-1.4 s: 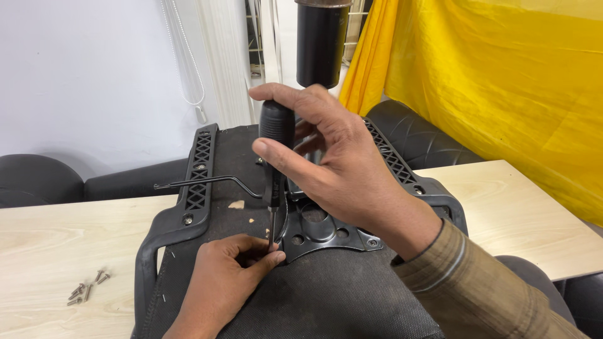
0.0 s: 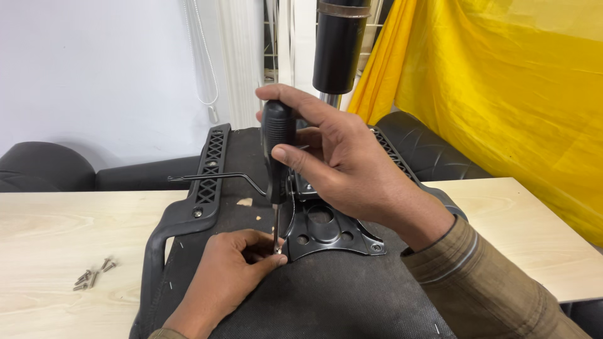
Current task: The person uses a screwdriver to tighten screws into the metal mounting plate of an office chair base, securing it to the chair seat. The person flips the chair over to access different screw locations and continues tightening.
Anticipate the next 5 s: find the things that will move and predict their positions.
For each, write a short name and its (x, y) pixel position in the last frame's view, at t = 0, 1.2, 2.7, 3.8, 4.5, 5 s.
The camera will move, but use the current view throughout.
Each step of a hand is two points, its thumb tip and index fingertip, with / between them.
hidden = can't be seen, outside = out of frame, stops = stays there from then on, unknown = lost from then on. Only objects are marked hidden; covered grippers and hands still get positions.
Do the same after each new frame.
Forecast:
black-handled screwdriver: (278, 172) (283, 171) (291, 170) (291, 174) (288, 178) (280, 177)
right hand: (275, 157)/(257, 88) (275, 147)/(265, 93) (271, 149)/(286, 98) (265, 137)/(265, 95) (266, 141)/(264, 99) (270, 146)/(263, 107)

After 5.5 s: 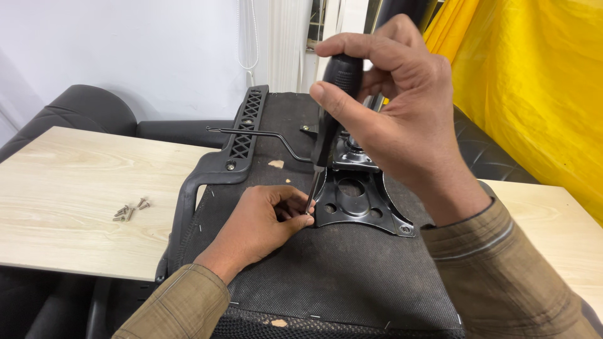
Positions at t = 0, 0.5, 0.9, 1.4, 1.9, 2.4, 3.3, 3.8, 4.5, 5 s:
black-handled screwdriver: (329, 134) (330, 132) (326, 130) (319, 135) (321, 135) (321, 134) (330, 136) (324, 131) (326, 141) (321, 143)
right hand: (316, 87)/(318, 53) (336, 94)/(332, 47) (338, 96)/(332, 45) (312, 97)/(306, 52) (312, 96)/(307, 42) (328, 100)/(321, 53) (315, 95)/(321, 55) (333, 98)/(321, 52) (325, 99)/(314, 68) (322, 111)/(313, 65)

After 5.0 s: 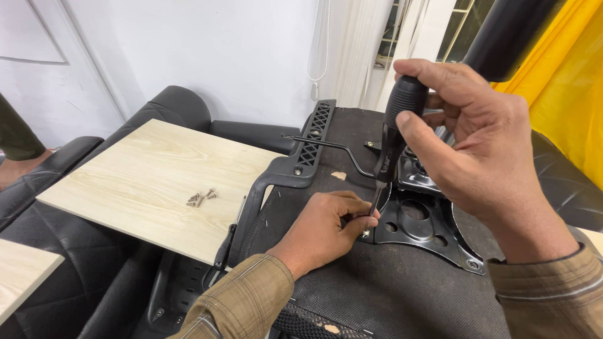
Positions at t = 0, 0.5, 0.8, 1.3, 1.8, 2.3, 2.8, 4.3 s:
black-handled screwdriver: (391, 151) (409, 160) (402, 152) (407, 157) (402, 156) (394, 153) (404, 138) (399, 137)
small silver screw: (366, 234) (365, 241) (362, 234) hidden hidden hidden (361, 217) (361, 220)
left hand: (376, 223)/(376, 216) (379, 232)/(379, 222) (376, 225)/(375, 214) (369, 234)/(369, 221) (369, 239)/(366, 227) (370, 236)/(368, 226) (381, 195)/(373, 186) (376, 204)/(378, 199)
right hand: (403, 119)/(400, 75) (410, 112)/(415, 75) (422, 120)/(418, 76) (406, 106)/(421, 72) (406, 111)/(410, 80) (413, 123)/(407, 78) (405, 94)/(422, 62) (397, 98)/(403, 53)

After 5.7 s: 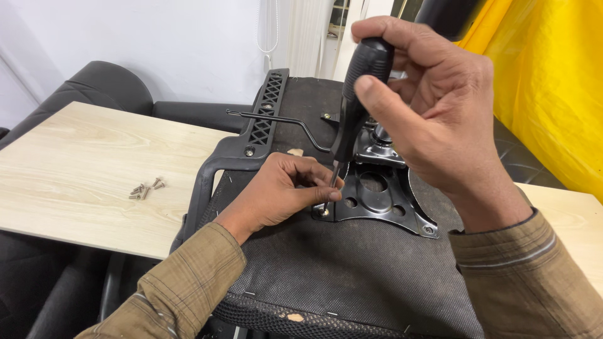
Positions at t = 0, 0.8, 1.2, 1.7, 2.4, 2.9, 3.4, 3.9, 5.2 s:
right hand: (359, 79)/(356, 28) (352, 86)/(357, 35) (360, 85)/(360, 42) (378, 86)/(376, 31) (383, 89)/(379, 29) (375, 85)/(371, 34) (365, 87)/(368, 27) (353, 90)/(362, 39) (381, 90)/(372, 36)

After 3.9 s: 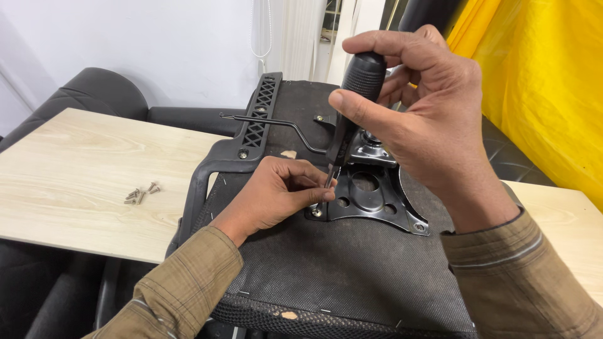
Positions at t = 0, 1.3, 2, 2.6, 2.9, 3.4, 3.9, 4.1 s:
black-handled screwdriver: (346, 130) (343, 131) (344, 130) (341, 132) (346, 132) (341, 125) (336, 120) (337, 120)
left hand: (330, 195)/(332, 189) (327, 194)/(329, 187) (327, 195)/(329, 189) (329, 197)/(330, 191) (309, 224)/(312, 195) (311, 220)/(310, 202) (317, 213)/(309, 207) (316, 213)/(309, 206)
right hand: (339, 93)/(347, 45) (364, 93)/(355, 43) (355, 95)/(354, 51) (348, 102)/(346, 50) (337, 99)/(352, 56) (344, 89)/(344, 30) (344, 88)/(341, 25) (341, 89)/(341, 34)

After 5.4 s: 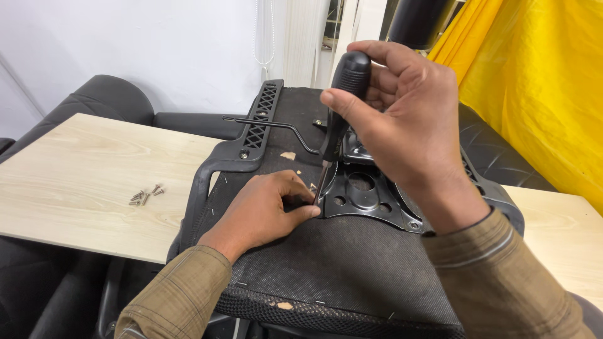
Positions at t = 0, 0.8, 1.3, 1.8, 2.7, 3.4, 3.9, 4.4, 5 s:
black-handled screwdriver: (336, 127) (340, 126) (334, 127) (340, 127) (350, 127) (338, 124) (334, 127) (337, 133) (343, 136)
left hand: (317, 212)/(309, 205) (317, 198)/(319, 195) (318, 201)/(314, 196) (316, 203)/(318, 199) (312, 198)/(318, 194) (314, 197)/(320, 191) (312, 199)/(317, 196) (316, 203)/(320, 200) (315, 203)/(319, 200)
right hand: (335, 98)/(350, 56) (343, 85)/(346, 66) (344, 93)/(331, 44) (338, 83)/(351, 61) (352, 86)/(355, 51) (360, 90)/(348, 38) (335, 97)/(339, 50) (334, 103)/(349, 59) (337, 98)/(362, 63)

